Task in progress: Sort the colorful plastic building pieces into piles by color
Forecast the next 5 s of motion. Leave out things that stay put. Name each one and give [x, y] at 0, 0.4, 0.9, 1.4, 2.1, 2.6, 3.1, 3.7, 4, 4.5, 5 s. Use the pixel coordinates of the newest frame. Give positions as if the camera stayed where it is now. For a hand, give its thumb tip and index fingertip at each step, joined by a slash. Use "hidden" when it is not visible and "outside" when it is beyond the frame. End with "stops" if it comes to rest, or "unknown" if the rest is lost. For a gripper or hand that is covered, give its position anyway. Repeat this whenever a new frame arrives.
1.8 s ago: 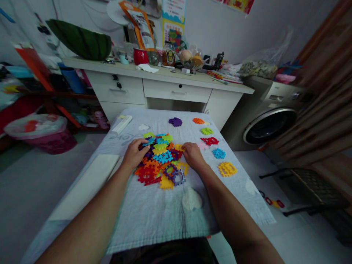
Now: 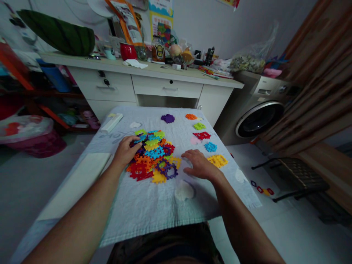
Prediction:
yellow square frame piece: [174, 162] [176, 161] [182, 154] [218, 153] [221, 159] [220, 159] [217, 159] [212, 160] hidden hidden hidden
purple square frame piece: [171, 171] [171, 171] [171, 171] [171, 171] [171, 171] [171, 171] [171, 171] [168, 158] [172, 144] [169, 119] [161, 113]
right hand: [185, 170]/[181, 157] [175, 170]/[173, 156] [183, 160]/[181, 146] [217, 157]/[220, 143] [222, 163]/[226, 148] [217, 160]/[220, 150] [204, 158]/[204, 149] [175, 167]/[172, 154] [179, 155]/[176, 144] [172, 126]/[174, 121] [167, 118]/[166, 113]

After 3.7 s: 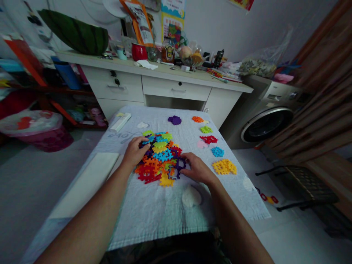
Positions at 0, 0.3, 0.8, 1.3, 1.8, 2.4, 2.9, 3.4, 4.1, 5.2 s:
purple square frame piece: [181, 164] [186, 150] [179, 123] [172, 116] hidden hidden hidden hidden hidden hidden
small lime green piece: hidden hidden [168, 136] [168, 136] [168, 135] [170, 131] [185, 127] [186, 129] [199, 126] hidden
right hand: [183, 171]/[180, 157] [187, 159]/[185, 148] [180, 128]/[182, 124] [175, 119]/[173, 114] [168, 136]/[168, 132] [174, 134]/[171, 134] [190, 128]/[185, 126] [187, 133]/[187, 127] [202, 123]/[202, 119] [166, 141]/[164, 134]

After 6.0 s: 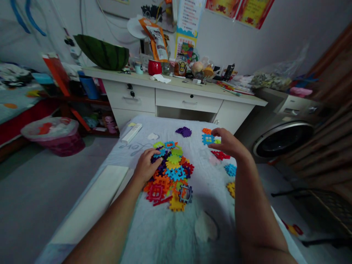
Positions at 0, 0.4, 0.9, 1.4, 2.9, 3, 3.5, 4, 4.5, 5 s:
blue square piece: [208, 139] [230, 166] [229, 168] stops
lime green gear piece: [173, 160] [173, 160] [173, 160] [173, 161] [213, 143] [215, 142] [215, 142] hidden hidden hidden
lime green gear piece: [177, 153] [177, 153] [177, 153] [177, 153] [177, 153] [177, 153] [178, 150] [211, 139] stops
right hand: [209, 146]/[210, 136] [229, 173]/[228, 163] [209, 170]/[206, 160] [177, 161]/[179, 158] unknown

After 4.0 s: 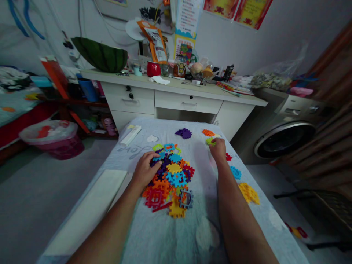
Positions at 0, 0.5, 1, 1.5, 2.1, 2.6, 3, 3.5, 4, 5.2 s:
lime green frame piece: [177, 151] [177, 151] [177, 151] [178, 151] [193, 145] [211, 142] [208, 142] [209, 142] hidden hidden
blue frame piece: [169, 147] [169, 147] [169, 147] [169, 147] [169, 147] [169, 147] [169, 147] [169, 148] [173, 149] [231, 171]
right hand: [211, 145]/[211, 142] [218, 146]/[216, 141] [220, 147]/[217, 142] [184, 152]/[179, 149] [198, 149]/[194, 147] [213, 146]/[211, 142] [213, 145]/[211, 140] [173, 152]/[170, 148] [180, 152]/[176, 151] [232, 174]/[226, 172]

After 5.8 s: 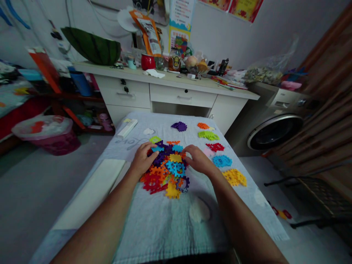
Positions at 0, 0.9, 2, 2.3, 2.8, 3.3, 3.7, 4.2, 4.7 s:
purple plastic piece: [168, 149] [174, 139] [179, 129] hidden hidden hidden hidden hidden hidden
purple gear piece: hidden [172, 147] [172, 147] [170, 145] [172, 141] [182, 127] [179, 127] hidden hidden
blue gear piece: [157, 149] [158, 147] [157, 137] stops
right hand: [186, 157]/[182, 154] [180, 140]/[178, 139] [182, 133]/[183, 131] [173, 146]/[172, 142] [176, 140]/[177, 138] [186, 129]/[187, 128] [183, 134]/[179, 130] [175, 136]/[172, 133] [160, 147]/[158, 144]

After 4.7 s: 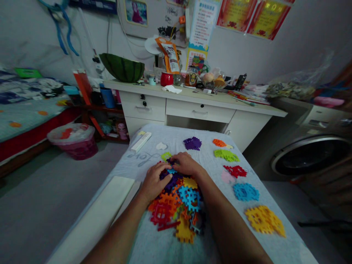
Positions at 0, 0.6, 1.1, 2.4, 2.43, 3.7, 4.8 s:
purple triangle piece: [171, 160] [192, 149] [191, 148] hidden hidden hidden hidden
blue gear piece: [172, 171] [172, 171] [172, 171] [187, 157] [189, 155] [221, 173] hidden
right hand: [173, 166]/[170, 162] [195, 150]/[192, 151] [196, 152]/[194, 148] [192, 155]/[191, 153] [194, 154]/[193, 152] [218, 171]/[214, 159] [229, 186]/[223, 175]

